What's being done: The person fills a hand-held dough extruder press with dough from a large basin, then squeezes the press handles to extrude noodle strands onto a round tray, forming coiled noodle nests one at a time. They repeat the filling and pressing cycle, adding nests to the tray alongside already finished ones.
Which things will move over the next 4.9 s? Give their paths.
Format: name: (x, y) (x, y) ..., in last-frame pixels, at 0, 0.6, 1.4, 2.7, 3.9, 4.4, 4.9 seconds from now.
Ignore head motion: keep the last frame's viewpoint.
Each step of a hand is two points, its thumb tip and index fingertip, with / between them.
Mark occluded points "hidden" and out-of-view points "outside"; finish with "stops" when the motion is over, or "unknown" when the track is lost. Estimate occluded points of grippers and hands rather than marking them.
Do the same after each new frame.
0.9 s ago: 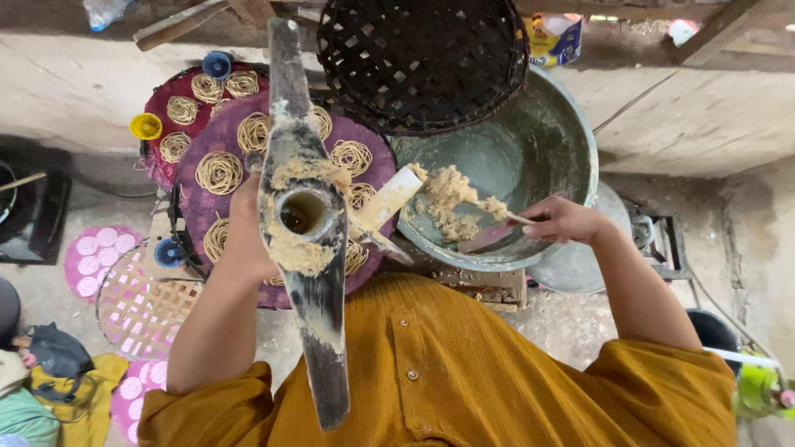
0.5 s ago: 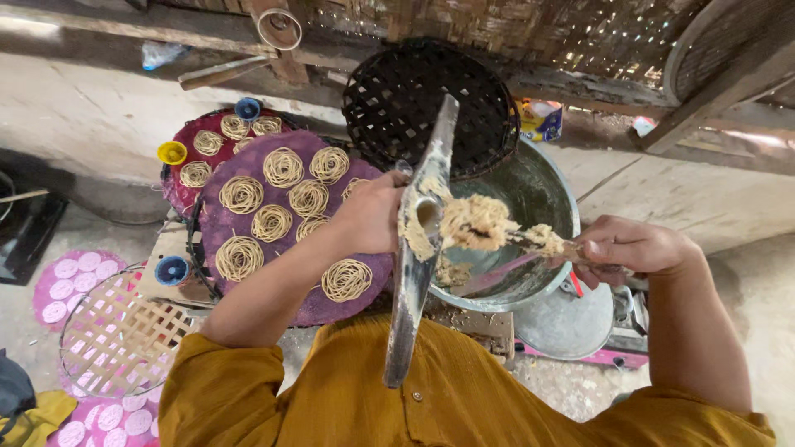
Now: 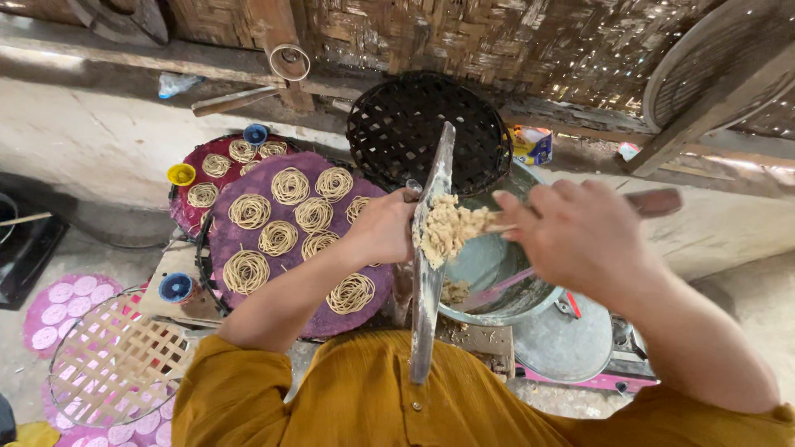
wooden press handle with metal barrel: (431, 236) (424, 211) (434, 222) (424, 192) (443, 232) (410, 198) (418, 205)
long wooden dough spatula: (547, 215) (553, 207) (519, 208) (488, 258) (541, 210) (541, 203) (497, 242)
left hand: (426, 240)/(428, 212) (422, 219)/(419, 192) (427, 223)/(426, 201) (426, 196)/(418, 188) (437, 238)/(443, 212) (415, 206)/(409, 189) (422, 208)/(416, 191)
right hand: (513, 230)/(504, 197) (565, 219)/(565, 199) (486, 224)/(489, 206) (498, 261)/(507, 250) (506, 228)/(517, 216) (546, 210)/(551, 202) (512, 258)/(516, 247)

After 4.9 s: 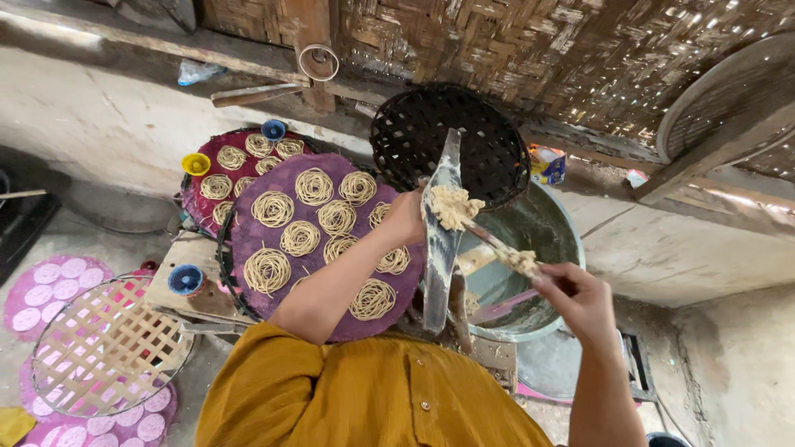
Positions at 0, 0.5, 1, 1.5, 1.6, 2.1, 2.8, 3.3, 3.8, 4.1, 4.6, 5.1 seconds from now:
wooden press handle with metal barrel: (442, 217) (445, 209) (426, 203) (363, 180) (372, 192) (406, 219) (441, 179) (430, 181) (398, 187) (423, 201) (433, 211) (450, 189)
wooden press plunger with white piston: (460, 281) (460, 281) (460, 281) (447, 256) (455, 276) (483, 197) (425, 103) (409, 110) (398, 137) (404, 128) (440, 133) (469, 130)
long wooden dough spatula: (522, 261) (509, 282) (513, 285) (498, 289) (496, 289) (483, 292) stops
left hand: (446, 221)/(440, 203) (448, 213)/(438, 205) (427, 209)/(424, 196) (386, 201)/(402, 170) (375, 200)/(412, 169) (418, 236)/(431, 198) (451, 204)/(453, 158) (357, 76)/(393, 55) (303, 99)/(334, 81) (332, 109)/(370, 91) (406, 217)/(412, 216) (414, 214)/(405, 224)
right hand: (535, 278)/(538, 267) (523, 285)/(533, 275) (529, 295)/(535, 283) (487, 276)/(464, 268) (482, 275)/(441, 272) (492, 255)/(526, 178) (499, 247)/(481, 186) (511, 196)/(459, 199) (472, 200)/(441, 210) (504, 227)/(473, 234) (508, 244)/(477, 240) (514, 233)/(483, 227)

